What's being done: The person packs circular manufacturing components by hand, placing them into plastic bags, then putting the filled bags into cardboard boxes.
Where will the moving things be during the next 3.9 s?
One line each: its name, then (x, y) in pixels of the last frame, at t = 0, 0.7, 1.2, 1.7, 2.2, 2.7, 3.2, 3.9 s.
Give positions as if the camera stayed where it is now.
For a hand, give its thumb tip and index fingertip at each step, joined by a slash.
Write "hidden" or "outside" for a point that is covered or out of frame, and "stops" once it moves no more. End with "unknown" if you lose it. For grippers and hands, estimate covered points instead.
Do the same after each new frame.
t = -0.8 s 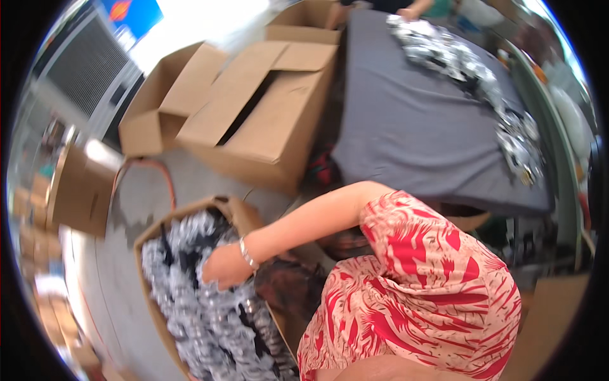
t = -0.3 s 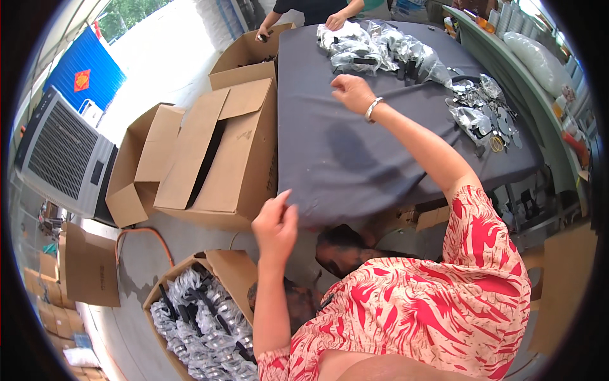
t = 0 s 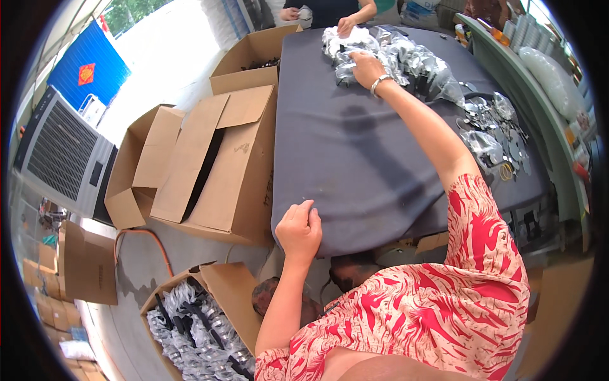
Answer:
round metal component in clear plastic bag: (350, 70) (372, 71) (330, 179) (337, 177) (329, 162) (342, 197) (358, 202) (355, 211)
round metal component in clear plastic bag: hidden hidden hidden (351, 73) (351, 73) (351, 73) (352, 64) (350, 165)
left hand: (310, 212)/(309, 203) (325, 209)/(324, 209) (313, 182)/(328, 171) (342, 185)/(327, 166) (360, 203)/(355, 198) (330, 173)/(324, 169) (338, 179)/(336, 168) (344, 180)/(335, 161)
right hand: (351, 68)/(346, 58) (373, 71)/(359, 67) (337, 200)/(331, 195) (359, 184)/(346, 166) (345, 171)/(339, 166) (339, 159)/(332, 151) (351, 64)/(358, 62) (349, 57)/(357, 60)

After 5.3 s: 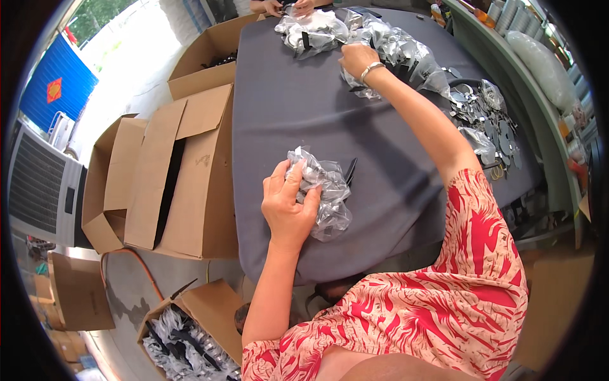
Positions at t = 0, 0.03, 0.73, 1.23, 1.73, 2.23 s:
round metal component in clear plastic bag: (312, 170) (314, 169) (316, 165) (324, 179) stops
round metal component in clear plastic bag: (358, 78) (359, 78) (315, 134) (332, 164) (329, 164) (325, 165)
round metal component in clear plastic bag: hidden hidden (367, 58) (367, 58) (362, 58) (316, 126)
left hand: (314, 188)/(302, 164) (316, 188)/(304, 164) (317, 178)/(305, 152) (315, 186)/(311, 155) (317, 190)/(312, 158) (317, 184)/(312, 153)
right hand: (337, 65)/(343, 58) (339, 70)/(346, 62) (326, 137)/(327, 135) (325, 90)/(328, 91) (357, 53)/(353, 50) (331, 130)/(315, 118)

